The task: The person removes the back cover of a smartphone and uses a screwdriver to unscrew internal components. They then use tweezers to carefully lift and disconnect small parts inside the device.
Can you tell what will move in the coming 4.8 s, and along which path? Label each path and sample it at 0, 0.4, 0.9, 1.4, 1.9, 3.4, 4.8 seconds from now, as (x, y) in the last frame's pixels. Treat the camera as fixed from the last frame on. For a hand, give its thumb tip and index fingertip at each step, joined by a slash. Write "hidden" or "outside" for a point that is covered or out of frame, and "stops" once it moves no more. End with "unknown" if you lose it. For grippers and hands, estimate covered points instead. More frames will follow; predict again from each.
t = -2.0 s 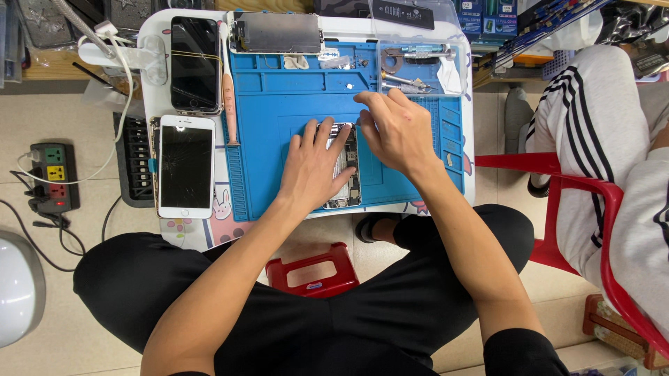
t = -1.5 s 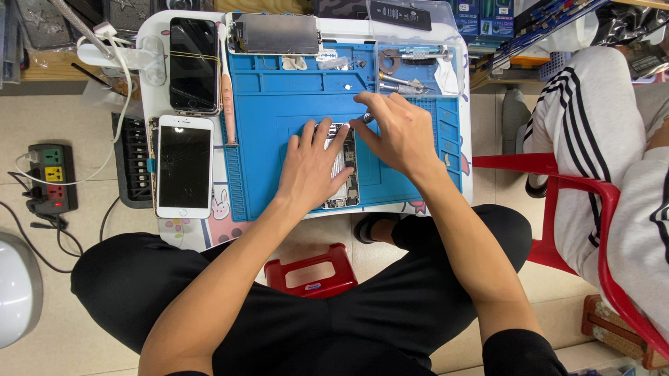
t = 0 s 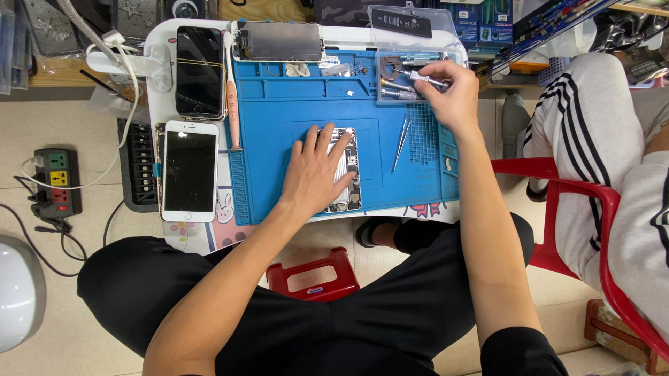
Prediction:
curved metal tweezers: (401, 143) (401, 143) (401, 143) (400, 135) (382, 132) (376, 131) (387, 124)
right hand: (418, 80)/(420, 73) (424, 83)/(418, 78) (409, 138)/(404, 134) (393, 143)/(395, 138) (368, 136)/(366, 132) (366, 135)/(365, 131) (371, 132)/(367, 128)

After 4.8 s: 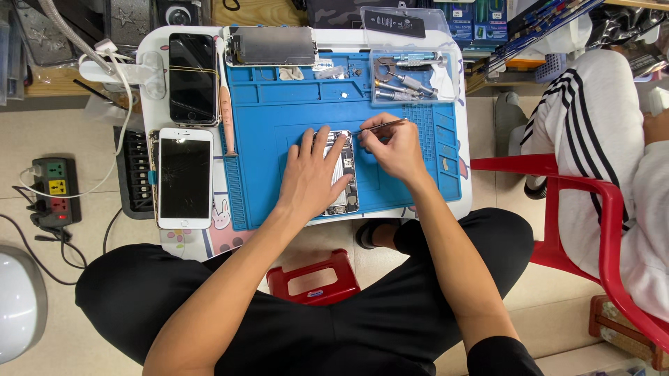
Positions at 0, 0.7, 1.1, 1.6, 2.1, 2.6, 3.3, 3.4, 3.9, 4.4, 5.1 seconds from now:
curved metal tweezers: (382, 126) (388, 125) (389, 132) (395, 131) (398, 151) (393, 153) (390, 152) (391, 152) (404, 104) (389, 103) (389, 103)
left hand: (350, 177)/(343, 138) (348, 176)/(342, 137) (344, 147)/(345, 147) (343, 143)/(344, 144) (345, 142)/(346, 142) (346, 146)/(348, 144) (344, 144)/(347, 141) (344, 143)/(347, 141) (333, 163)/(334, 138) stops
right hand: (365, 134)/(362, 131) (368, 133)/(364, 129) (366, 142)/(362, 139) (370, 139)/(368, 137) (370, 146)/(366, 146) (367, 148)/(361, 151) (365, 145)/(360, 150) (365, 145)/(359, 150) (385, 102)/(381, 98) (371, 102)/(370, 100) (371, 103)/(370, 100)

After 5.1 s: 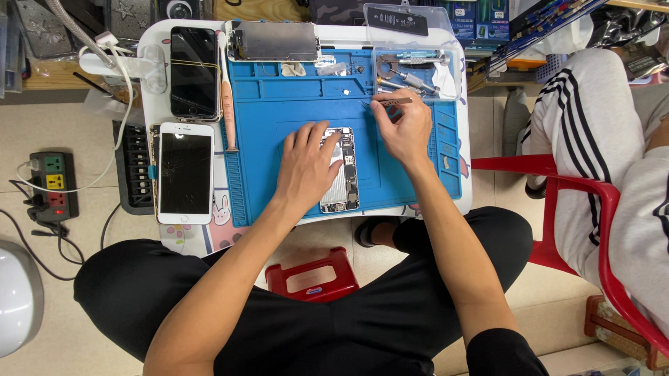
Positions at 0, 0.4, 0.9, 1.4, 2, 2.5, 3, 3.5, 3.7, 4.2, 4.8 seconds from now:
curved metal tweezers: (392, 101) (388, 104) (410, 98) (426, 116) (418, 102) (420, 102) (440, 124) (434, 123) (441, 122) hidden hidden
right hand: (374, 101)/(373, 98) (373, 101)/(373, 98) (396, 90)/(390, 85) (425, 106)/(419, 97) (417, 97)/(408, 94) (417, 96)/(407, 93) (428, 115)/(426, 100) (427, 138)/(420, 120) (434, 136)/(427, 121) (419, 107)/(409, 94) (407, 109)/(404, 96)

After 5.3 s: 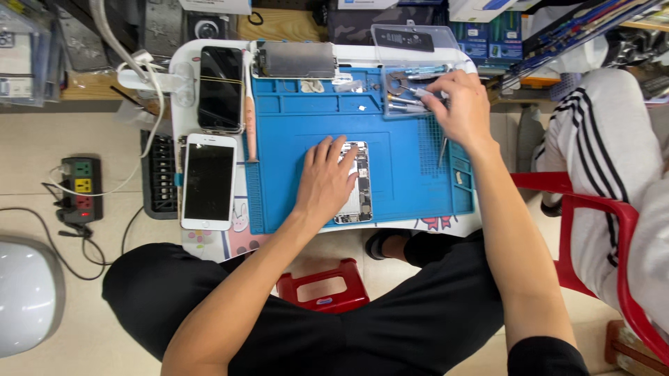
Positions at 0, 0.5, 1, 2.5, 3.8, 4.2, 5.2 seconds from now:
silver precision screwdriver: (421, 93) (405, 134) (391, 120) (369, 133) (364, 137) stops
right hand: (426, 95)/(429, 91) (390, 143)/(392, 137) (378, 127)/(379, 123) (358, 137)/(362, 134) (367, 131)/(362, 124) (366, 127)/(363, 124) (369, 125)/(362, 122)

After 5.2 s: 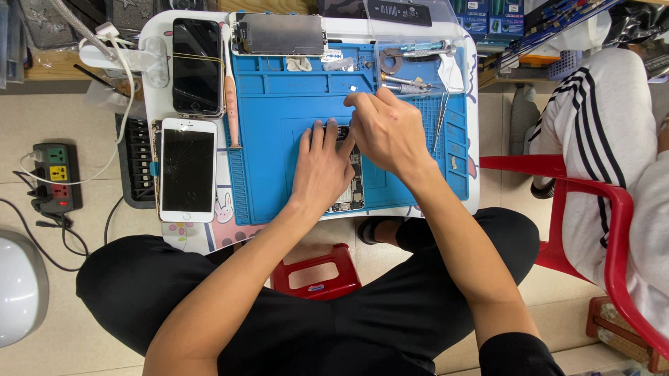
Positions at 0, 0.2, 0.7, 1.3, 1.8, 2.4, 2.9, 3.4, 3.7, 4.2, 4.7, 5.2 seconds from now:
opened smartphone chassis: (343, 169) (343, 169) (343, 169) (343, 169) (343, 169) (343, 169) (343, 169) (332, 167) (329, 171) (350, 158) stops
silver precision screwdriver: (353, 122) (354, 123) (358, 120) (368, 115) (439, 70) (420, 76) stops
curved metal tweezers: (440, 122) (440, 122) (440, 122) (440, 122) (440, 122) (440, 122) (429, 141) (419, 159) (387, 171) (375, 160) (367, 164) (422, 129)
left hand: (346, 160)/(352, 133) (346, 161)/(353, 132) (346, 160)/(353, 134) (347, 161)/(354, 133) (348, 160)/(359, 129) (345, 156)/(355, 128) (329, 172)/(330, 119) (322, 161)/(316, 124) (318, 157)/(313, 131) (332, 180)/(309, 128) (314, 190)/(314, 143) (316, 190)/(315, 143)
right hand: (360, 108)/(352, 104) (360, 106)/(352, 105) (355, 111)/(352, 103) (361, 116)/(359, 98) (439, 76)/(442, 67) (431, 79)/(424, 74) (435, 126)/(433, 111) (404, 137)/(408, 135) (354, 165)/(375, 152) (357, 184)/(368, 152) (356, 189)/(365, 154) (415, 118)/(407, 118)

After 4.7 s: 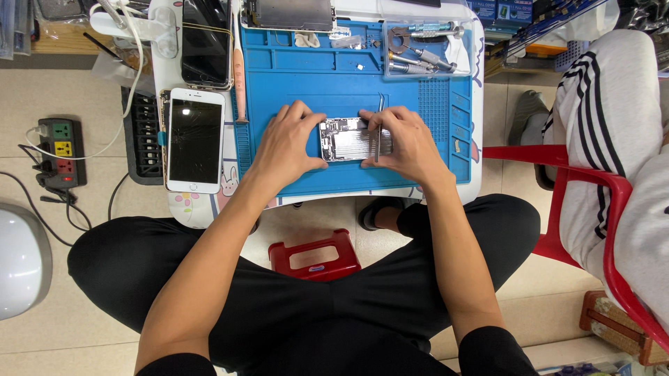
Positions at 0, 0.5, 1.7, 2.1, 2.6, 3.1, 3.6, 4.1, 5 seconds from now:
curved metal tweezers: (378, 132) (434, 98) (352, 128) (353, 129) (353, 131) (349, 131) (351, 131) stops
left hand: (321, 168)/(322, 121) (323, 168)/(323, 120) (321, 124)/(323, 120) stops
right hand: (363, 167)/(373, 132) (424, 96)/(416, 97) (335, 132)/(336, 130) stops

